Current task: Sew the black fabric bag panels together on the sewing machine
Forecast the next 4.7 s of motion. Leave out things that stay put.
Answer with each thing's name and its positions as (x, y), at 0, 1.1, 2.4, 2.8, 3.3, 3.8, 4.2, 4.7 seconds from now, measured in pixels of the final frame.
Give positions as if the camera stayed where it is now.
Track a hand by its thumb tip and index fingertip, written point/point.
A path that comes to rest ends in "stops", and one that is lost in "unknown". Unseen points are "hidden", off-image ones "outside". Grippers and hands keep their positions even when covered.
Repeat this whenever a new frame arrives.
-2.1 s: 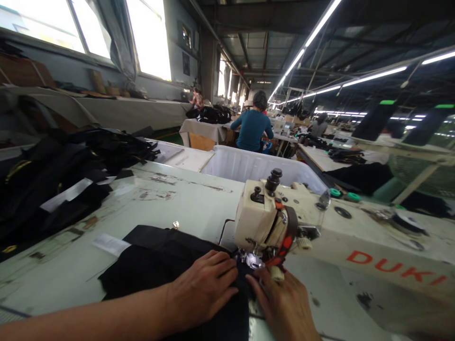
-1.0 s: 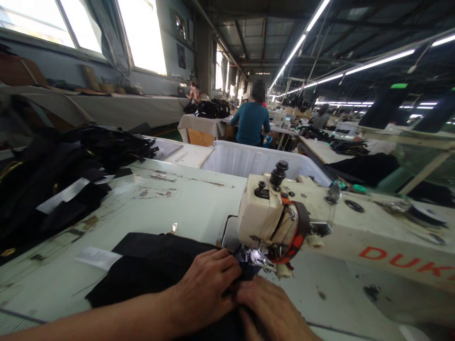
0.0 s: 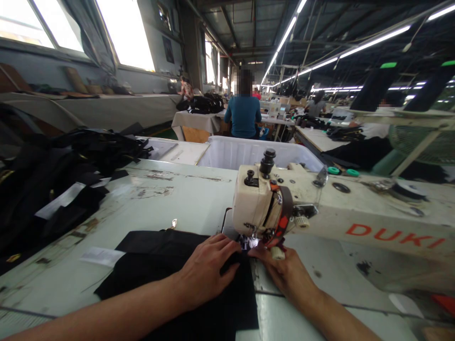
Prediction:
black fabric bag panel: (174, 277) (170, 271) (175, 271) (174, 271) (183, 258) (184, 252) stops
left hand: (235, 264)/(244, 255) (239, 288)/(243, 261) (238, 296)/(256, 268) (243, 302)/(253, 271) (236, 296)/(249, 269) (239, 290)/(251, 261) (241, 295)/(252, 261) (238, 291)/(253, 258)
right hand: (262, 255)/(248, 255) (245, 288)/(231, 271) (260, 263)/(255, 261) (254, 272)/(243, 259) (252, 261)/(244, 257) (249, 257)/(242, 247) (251, 258)/(242, 248) (256, 255)/(251, 257)

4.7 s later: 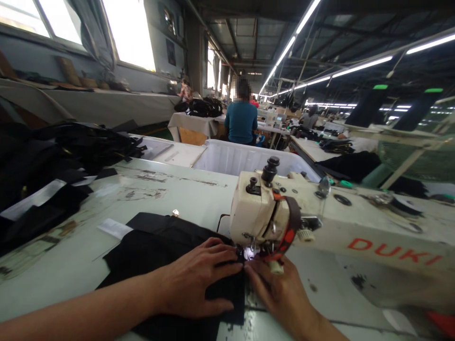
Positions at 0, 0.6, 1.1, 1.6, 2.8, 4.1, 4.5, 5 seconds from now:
black fabric bag panel: (174, 266) (175, 271) (171, 270) (182, 277) (180, 278) (175, 277) stops
left hand: (231, 310)/(249, 271) (223, 306)/(247, 279) (226, 313)/(249, 283) (229, 314)/(235, 317) (230, 310)/(240, 294) (233, 315)/(241, 319) (231, 316)/(240, 319) (232, 320)/(245, 319)
right hand: (252, 268)/(246, 269) (257, 285)/(245, 270) (252, 291)/(237, 278) (255, 286)/(241, 276) unknown

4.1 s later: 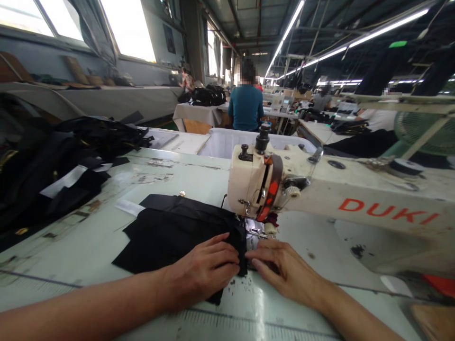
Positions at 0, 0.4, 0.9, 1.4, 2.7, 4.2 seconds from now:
black fabric bag panel: (183, 241) (183, 240) (183, 241) (182, 240) (183, 233) (187, 219)
left hand: (233, 271)/(241, 274) (233, 271)/(241, 274) (233, 274)/(245, 275) (233, 282)/(248, 274) (214, 304)/(240, 271) (224, 276)/(246, 247)
right hand: (255, 264)/(243, 265) (242, 254)/(244, 259) (245, 255)/(246, 260) (249, 255)/(251, 258) (263, 251)/(241, 239) (262, 253)/(241, 238)

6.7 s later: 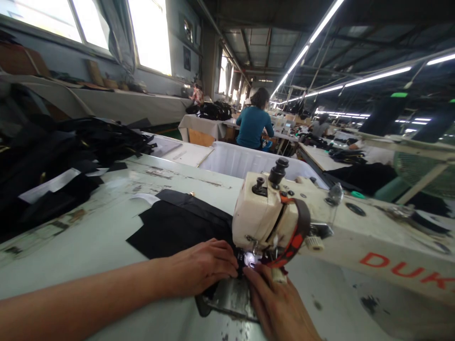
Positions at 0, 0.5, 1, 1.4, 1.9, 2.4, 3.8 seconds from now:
black fabric bag panel: (189, 232) (188, 230) (185, 229) (182, 229) (165, 336) outside (186, 315)
left hand: (232, 277)/(245, 283) (232, 273)/(246, 277) (233, 266)/(242, 267) (226, 248)/(235, 243) (202, 294)/(200, 267) (236, 317)/(241, 306) (224, 302)/(249, 291)
right hand: (259, 287)/(243, 265) (260, 288)/(242, 266) (259, 288)/(243, 269) (258, 289)/(244, 273) (267, 299)/(255, 295) outside/(239, 324) outside/(223, 302)

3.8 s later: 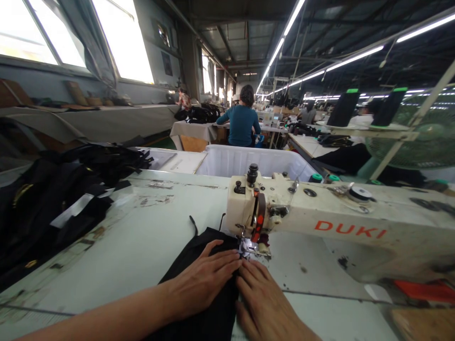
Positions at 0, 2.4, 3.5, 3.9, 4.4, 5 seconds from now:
left hand: (228, 276)/(245, 265) (240, 294)/(255, 278) (231, 281)/(247, 266) (229, 279)/(249, 267) (225, 280)/(249, 266) (226, 284)/(246, 261)
right hand: (241, 302)/(228, 278) (236, 298)/(233, 270) (241, 294)/(232, 278) (243, 291)/(234, 279) (246, 288)/(237, 280) (244, 291)/(236, 281)

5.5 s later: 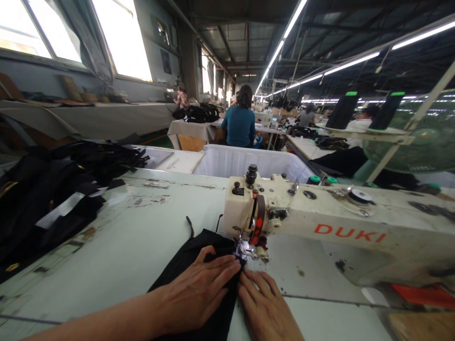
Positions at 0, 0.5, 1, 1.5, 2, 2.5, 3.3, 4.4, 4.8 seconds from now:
black fabric bag panel: (196, 288) (197, 289) (197, 290) (198, 291) (197, 293) (200, 286) (202, 274) (200, 268) (201, 267)
left hand: (225, 288)/(245, 265) (224, 291)/(243, 267) (226, 295)/(243, 266) (231, 302)/(242, 267) (234, 306)/(241, 267) (233, 289)/(238, 262) (235, 287)/(240, 259) (238, 280)/(239, 255) (227, 276)/(240, 255)
right hand: (241, 295)/(235, 287) (245, 295)/(234, 286) (258, 294)/(237, 285) (256, 284)/(241, 266) (249, 276)/(237, 263) (245, 269)/(235, 252) (249, 266)/(238, 255) (252, 264)/(241, 260) (248, 264)/(241, 263)

